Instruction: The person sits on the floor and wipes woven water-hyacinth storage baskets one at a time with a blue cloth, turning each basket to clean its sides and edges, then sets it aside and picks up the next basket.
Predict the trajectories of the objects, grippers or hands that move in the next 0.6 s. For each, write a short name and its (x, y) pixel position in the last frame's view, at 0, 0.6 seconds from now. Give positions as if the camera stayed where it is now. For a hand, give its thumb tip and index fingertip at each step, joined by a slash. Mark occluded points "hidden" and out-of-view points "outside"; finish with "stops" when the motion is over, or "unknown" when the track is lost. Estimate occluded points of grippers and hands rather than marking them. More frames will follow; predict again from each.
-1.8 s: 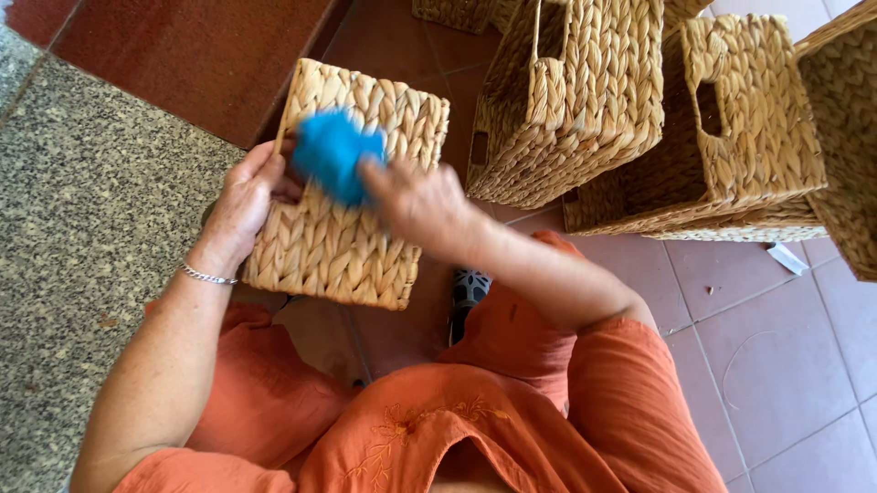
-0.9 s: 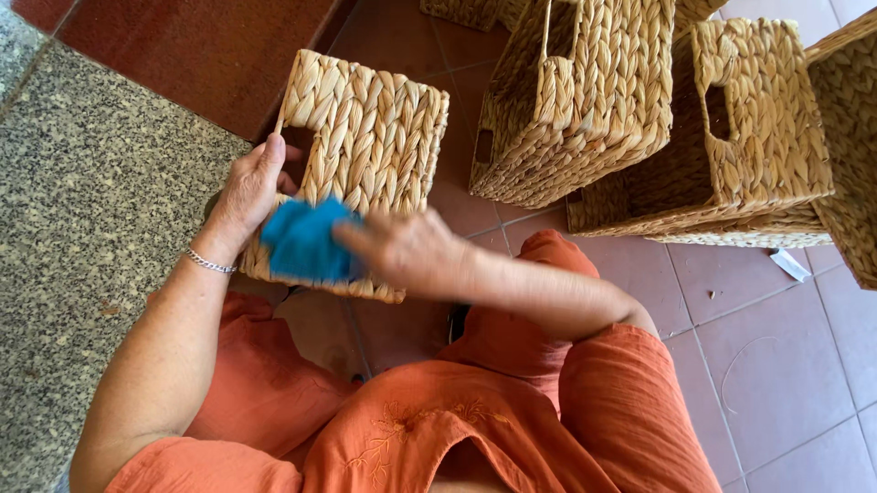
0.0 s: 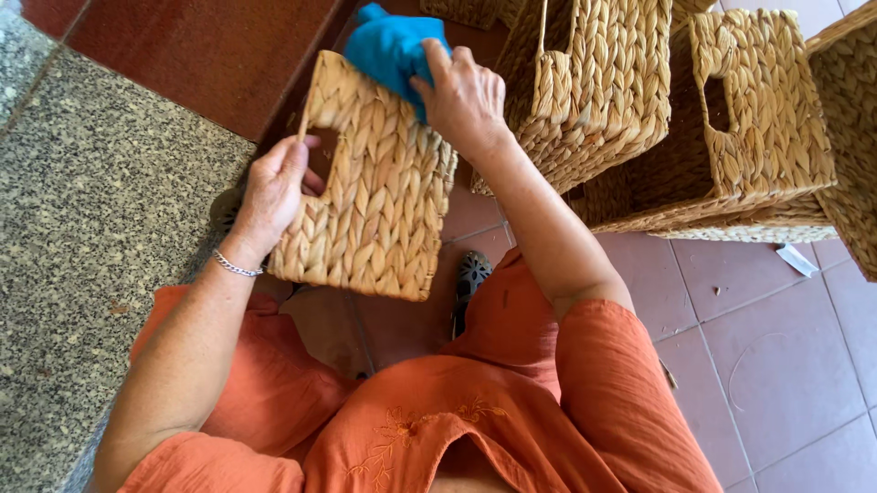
blue cloth: (395, 51) (372, 122)
right hand: (408, 90)/(420, 54) (400, 164)/(402, 128)

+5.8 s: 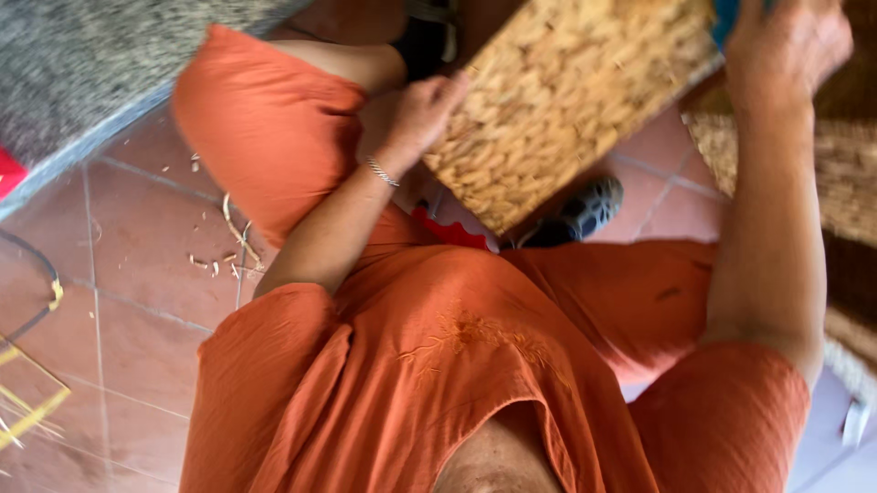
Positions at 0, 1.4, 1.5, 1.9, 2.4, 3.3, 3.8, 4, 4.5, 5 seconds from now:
woven water-hyacinth basket: (569, 96) (613, 46) (617, 45) (614, 41) (611, 45) (615, 40) (614, 39) (612, 44) (618, 38) (550, 92)
blue cloth: (726, 21) outside outside (525, 115) outside outside outside outside (543, 90) (538, 71)
left hand: (467, 73)/(460, 103) (511, 46)/(507, 73) (512, 44)/(506, 71) (513, 43)/(513, 62) (513, 38)/(511, 65) (518, 28)/(518, 57) (518, 25)/(522, 50) (518, 29)/(519, 51) (511, 42)/(505, 66) (473, 22)/(477, 38)
right hand: (749, 9)/outside outside outside (542, 152)/(546, 110) outside outside (673, 30)/outside outside (569, 123)/(571, 73) (560, 142)/(572, 100)

